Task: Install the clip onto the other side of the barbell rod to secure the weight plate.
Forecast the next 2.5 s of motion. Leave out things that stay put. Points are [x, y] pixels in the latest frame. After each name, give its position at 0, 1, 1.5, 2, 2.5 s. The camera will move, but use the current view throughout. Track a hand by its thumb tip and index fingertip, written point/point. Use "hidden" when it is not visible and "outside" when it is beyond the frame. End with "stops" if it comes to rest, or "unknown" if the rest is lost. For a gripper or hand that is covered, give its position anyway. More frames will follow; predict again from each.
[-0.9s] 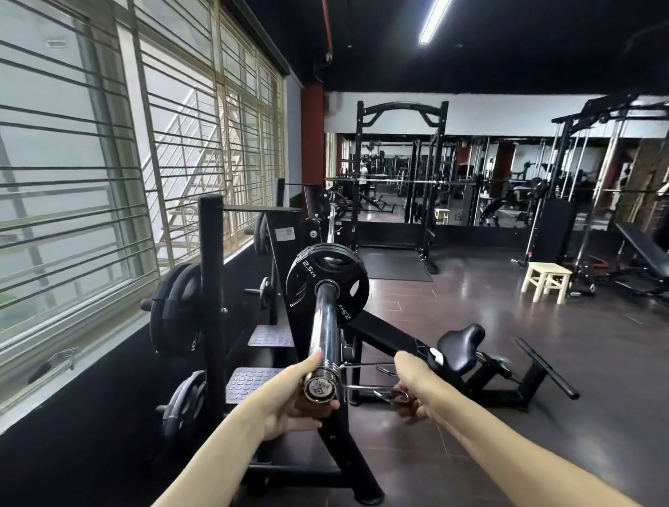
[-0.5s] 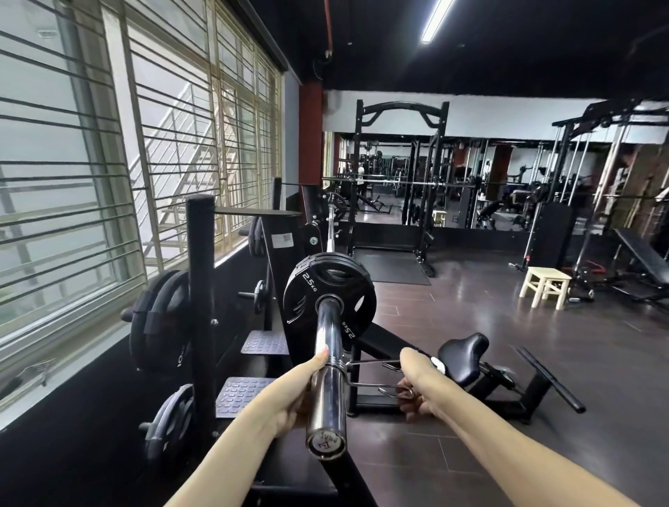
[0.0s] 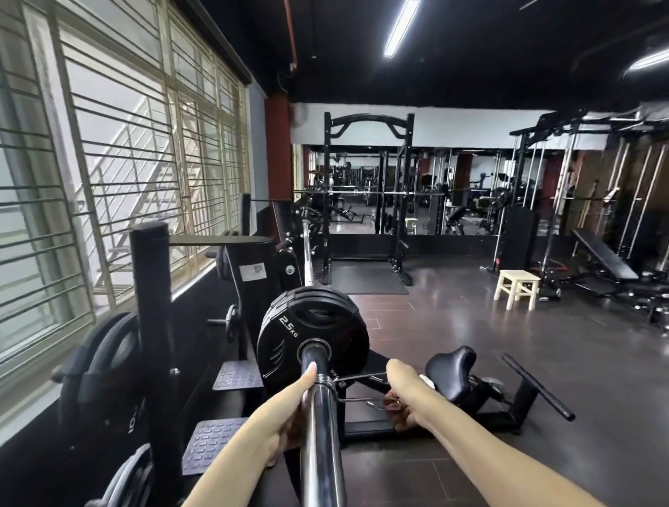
metal spring barbell clip: [355, 388] [344, 356] stops
left hand: [322, 366]/[331, 399] [323, 335]/[327, 363] [301, 296]/[282, 285] [313, 304]/[294, 290] [313, 300]/[294, 288]
right hand: [394, 378]/[388, 390] [378, 346]/[367, 363] [328, 315]/[344, 289] [317, 307]/[327, 290] [317, 304]/[330, 287]

